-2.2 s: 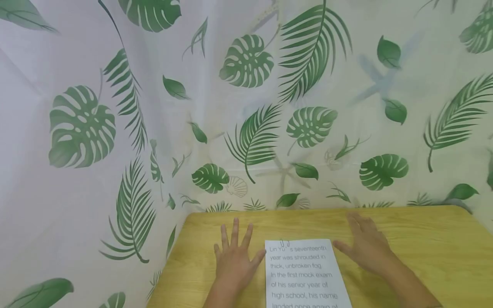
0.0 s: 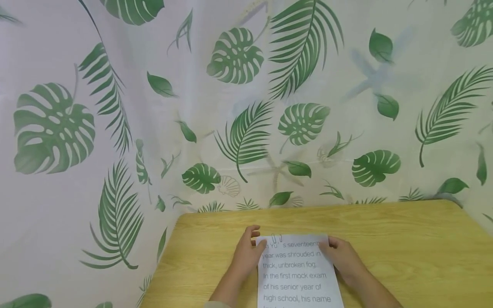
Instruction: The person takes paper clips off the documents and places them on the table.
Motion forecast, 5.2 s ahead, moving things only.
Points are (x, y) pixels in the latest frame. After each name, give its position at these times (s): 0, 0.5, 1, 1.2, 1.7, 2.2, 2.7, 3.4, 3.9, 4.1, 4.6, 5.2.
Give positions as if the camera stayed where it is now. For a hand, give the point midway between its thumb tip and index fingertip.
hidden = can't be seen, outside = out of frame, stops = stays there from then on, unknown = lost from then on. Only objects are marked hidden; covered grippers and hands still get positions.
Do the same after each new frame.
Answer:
white printed documents: (299, 277) (299, 279) (302, 281) stops
green paper clip: (273, 240) (276, 241) (276, 243) (276, 244) (276, 244) (273, 244) (259, 242) (242, 238) (244, 243) hidden hidden hidden
left hand: (270, 226) (280, 230) (283, 235) (283, 235) (284, 236) (280, 235) (268, 236) (256, 230) (257, 238) (257, 240) (255, 240) (255, 232)

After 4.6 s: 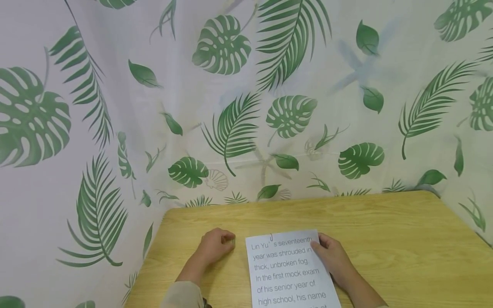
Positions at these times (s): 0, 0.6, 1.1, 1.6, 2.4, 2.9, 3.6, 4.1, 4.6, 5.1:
red paper clip: (271, 237) (272, 237) (271, 236) (271, 236) (269, 236) (269, 238) (258, 238) (247, 236) (238, 235) (231, 233)
left hand: (243, 234) (243, 225) (259, 219) (276, 225) (278, 231) (276, 234) (267, 234) (258, 233) (249, 233) (244, 230)

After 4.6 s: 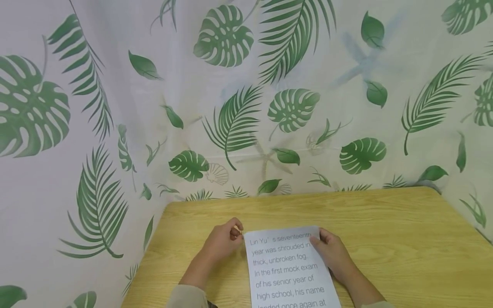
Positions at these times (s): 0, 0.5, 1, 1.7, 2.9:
white printed documents: (291, 271) (292, 271) (293, 271) (293, 270) (300, 264)
right hand: (312, 226) (313, 225) (314, 225) (315, 224) (319, 217)

